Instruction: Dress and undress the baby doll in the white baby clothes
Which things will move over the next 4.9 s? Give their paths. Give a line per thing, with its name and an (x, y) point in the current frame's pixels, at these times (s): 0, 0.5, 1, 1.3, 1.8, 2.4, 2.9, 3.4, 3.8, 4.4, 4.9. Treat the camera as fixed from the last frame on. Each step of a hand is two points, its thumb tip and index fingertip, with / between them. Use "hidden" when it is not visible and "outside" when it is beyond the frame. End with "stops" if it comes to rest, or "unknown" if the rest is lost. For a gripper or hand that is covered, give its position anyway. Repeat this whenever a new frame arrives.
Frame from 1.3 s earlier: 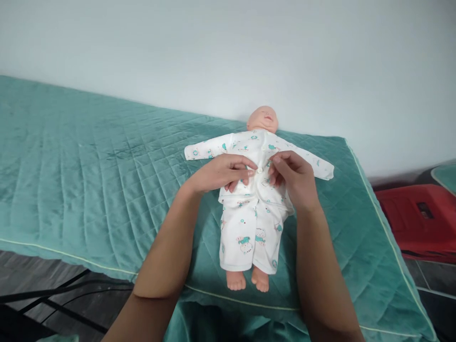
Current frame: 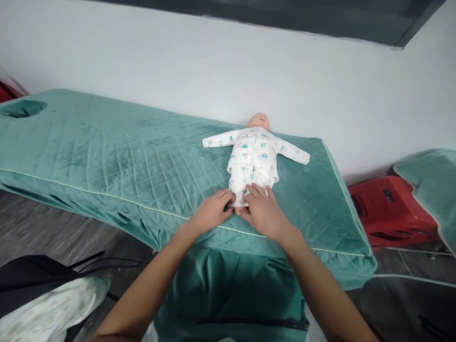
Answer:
left hand: (231, 207)/(234, 206) (230, 205)/(228, 204) (228, 204)/(230, 202) (250, 205)/(255, 201) (258, 199)/(259, 201) (254, 211)/(254, 212) (248, 210)/(249, 206) (241, 214)/(241, 203) (239, 216)/(245, 209) (243, 161)/(247, 159) (224, 152)/(227, 150)
right hand: (242, 208)/(243, 202) (246, 202)/(242, 199) (256, 208)/(248, 206) (262, 210)/(262, 205) (270, 201)/(265, 201) (270, 219)/(267, 220) (262, 220)/(262, 221) (270, 208)/(267, 210) (262, 171)/(261, 163) (260, 160)/(256, 158) (273, 160)/(271, 162)

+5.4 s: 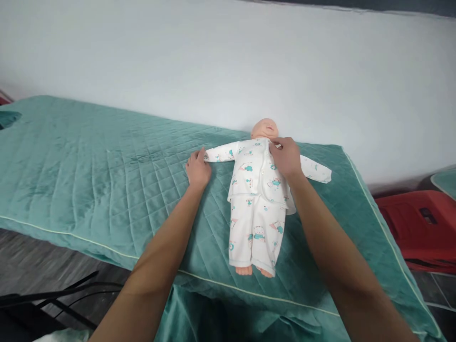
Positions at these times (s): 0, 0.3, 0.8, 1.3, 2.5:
left hand: (205, 162)/(205, 149) (203, 162)/(205, 150) (198, 155)/(195, 149) (201, 158)/(200, 150) (194, 157)/(194, 148)
right hand: (272, 145)/(270, 143) (267, 142)/(263, 141) (298, 160)/(294, 153) (319, 175)/(321, 169) (322, 178)/(322, 173)

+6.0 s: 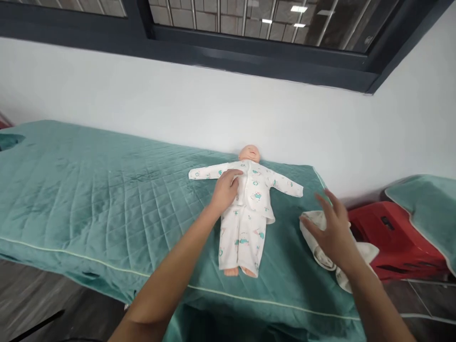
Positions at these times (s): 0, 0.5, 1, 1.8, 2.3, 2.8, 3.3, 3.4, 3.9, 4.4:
left hand: (237, 180)/(244, 175) (247, 166)/(250, 163) (245, 167)/(253, 163) (246, 168)/(252, 167) (246, 176)/(250, 174) (247, 176)/(251, 175) (249, 177)/(250, 177) (250, 177)/(251, 178) (245, 189)/(248, 190) (247, 190)/(248, 189)
right hand: (301, 216)/(312, 195) (252, 169)/(250, 164) (251, 170)/(248, 165) (252, 174)/(254, 172) (253, 183)/(249, 177) (254, 182)/(248, 177) (251, 183)/(250, 177) (252, 183)/(252, 178) (249, 190)/(254, 183) (248, 189)/(253, 182)

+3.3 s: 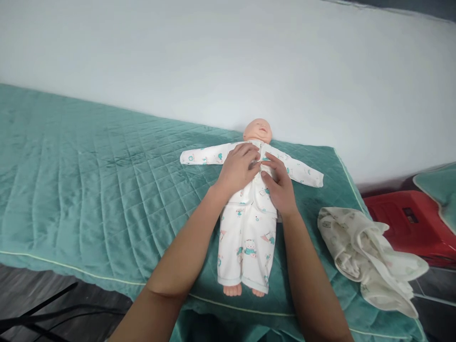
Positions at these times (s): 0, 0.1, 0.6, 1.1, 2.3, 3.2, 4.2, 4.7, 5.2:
white printed baby shirt: (255, 175) (255, 175) (254, 174) (254, 175) (254, 174) (254, 175) (254, 160) (254, 168) (255, 168)
left hand: (259, 163)/(260, 163) (260, 164)/(261, 165) (254, 181)/(257, 181) (256, 183)/(258, 181) (256, 181)/(252, 181) (254, 179)/(254, 181) (230, 147)/(227, 152) (204, 154)/(205, 149) (228, 151)/(228, 144)
right hand: (262, 173)/(261, 164) (263, 172)/(263, 165) (259, 181)/(266, 173) (257, 181)/(264, 172) (255, 183)/(256, 183) (256, 183)/(254, 184) (291, 169)/(290, 171) (298, 176)/(302, 176) (282, 168)/(284, 158)

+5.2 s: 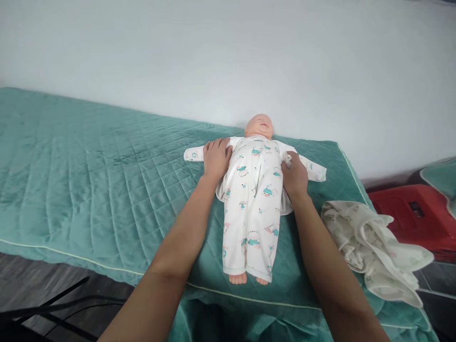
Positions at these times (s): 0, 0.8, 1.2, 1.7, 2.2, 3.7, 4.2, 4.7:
baby doll: (255, 175) (255, 175) (255, 175) (257, 175) (264, 177) (256, 177) (252, 177) (250, 175)
white printed baby shirt: (256, 163) (255, 162) (250, 160) (247, 160) (223, 168) (253, 162) (294, 175) (297, 178)
left hand: (230, 147)/(230, 140) (234, 145)/(236, 139) (219, 144)/(222, 143) (219, 144)/(221, 144) (213, 143)/(218, 139) (217, 153)/(222, 138) (282, 153)/(282, 156) (285, 157)/(286, 152)
right hand: (284, 163)/(286, 153) (285, 155)/(281, 147) (290, 153)/(288, 144) (223, 148)/(220, 147) (234, 149)/(230, 145) (287, 160)/(284, 149) (296, 159)/(294, 154) (298, 157)/(294, 154)

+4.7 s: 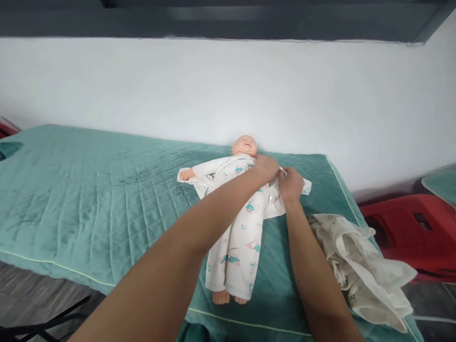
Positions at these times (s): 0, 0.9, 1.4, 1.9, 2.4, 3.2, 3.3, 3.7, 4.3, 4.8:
baby doll: (241, 190) (235, 190) (227, 186) (228, 192) (232, 197) (232, 192) (232, 192) (235, 186) stops
white printed baby pants: (237, 233) (237, 233) (237, 233) (237, 233) (237, 233) (226, 230) (225, 230) (229, 222) (226, 227) (226, 231)
left hand: (270, 173)/(272, 168) (266, 170)/(271, 164) (254, 160)/(260, 156) (259, 170)/(264, 165) (266, 174)/(270, 169) (215, 173)/(214, 173) (215, 173)/(214, 172) (219, 174)/(216, 165) (227, 178)/(221, 157) (225, 180)/(226, 177)
right hand: (282, 172)/(280, 169) (288, 172)/(286, 171) (288, 173)/(288, 171) (290, 173)/(291, 170) (292, 170)/(293, 164) (237, 177)/(244, 163) (237, 178)/(243, 163) (242, 172)/(249, 161) (237, 174)/(245, 168) (237, 182)/(246, 181)

